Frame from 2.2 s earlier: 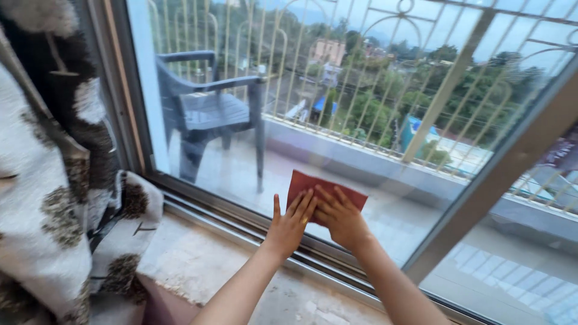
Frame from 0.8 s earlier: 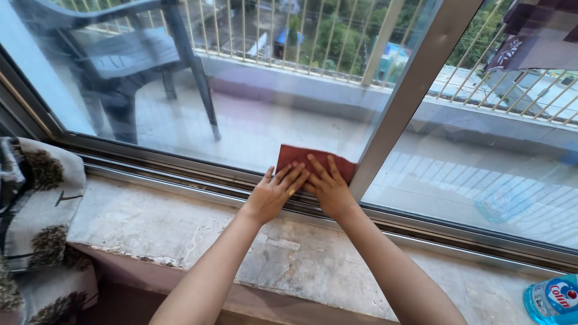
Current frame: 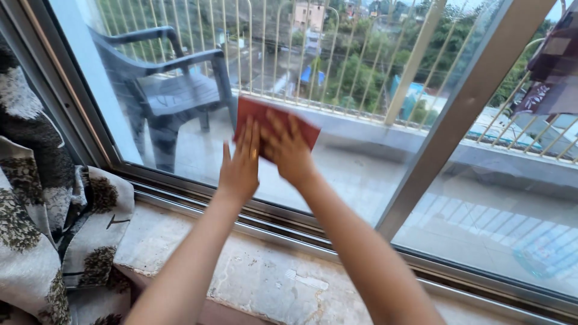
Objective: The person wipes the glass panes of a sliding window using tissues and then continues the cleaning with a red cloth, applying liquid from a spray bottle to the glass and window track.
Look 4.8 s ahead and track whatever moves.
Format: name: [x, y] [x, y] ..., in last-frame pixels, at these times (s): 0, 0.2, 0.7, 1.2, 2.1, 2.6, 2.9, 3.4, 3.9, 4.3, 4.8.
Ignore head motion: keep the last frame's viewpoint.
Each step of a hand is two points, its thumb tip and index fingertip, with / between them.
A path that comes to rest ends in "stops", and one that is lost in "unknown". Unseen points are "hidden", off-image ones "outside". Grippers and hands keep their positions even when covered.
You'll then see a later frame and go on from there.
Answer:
red cloth: [275, 129] [280, 183] [396, 129] [288, 33] outside [310, 26] [298, 60] [88, 124] outside outside outside
left hand: [249, 162]/[254, 125] [250, 213]/[262, 181] [340, 162]/[355, 130] [270, 105]/[274, 61] [263, 89]/[257, 45] [246, 112]/[239, 67] [229, 116]/[219, 61] [53, 91]/[53, 69] outside outside outside
right hand: [274, 155]/[261, 140] [280, 205]/[272, 193] [363, 147]/[377, 113] [275, 71]/[261, 37] outside [299, 58]/[280, 26] [290, 82]/[272, 65] [78, 102]/[85, 84] outside outside outside

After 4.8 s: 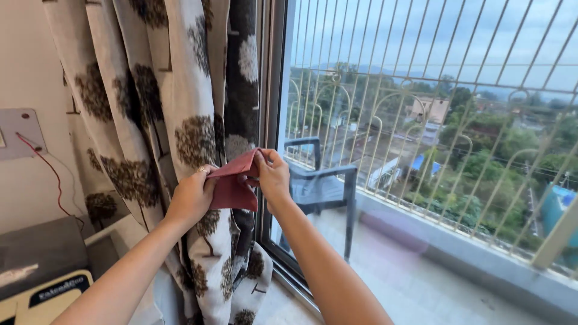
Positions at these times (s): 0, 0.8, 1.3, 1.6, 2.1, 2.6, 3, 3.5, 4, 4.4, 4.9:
red cloth: [236, 182] [151, 69] outside hidden hidden hidden hidden hidden hidden hidden hidden
left hand: [215, 177]/[218, 172] outside/[105, 21] unknown
right hand: [258, 153]/[253, 155] [217, 30]/[216, 27] unknown

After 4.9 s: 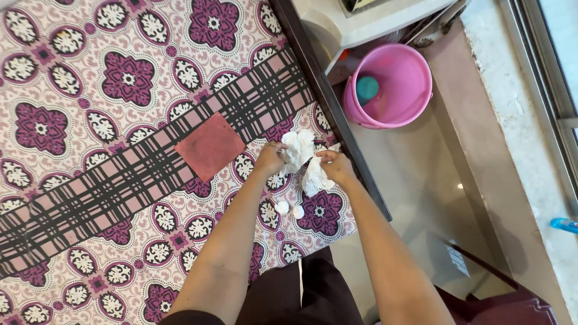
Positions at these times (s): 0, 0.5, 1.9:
crumpled white tissue: [297, 149] [298, 145] [284, 155]
left hand: [280, 156]/[285, 150] [303, 163]/[315, 153] [281, 158]/[283, 151]
right hand: [322, 163]/[318, 155] [320, 146]/[315, 148] [325, 194]/[329, 176]

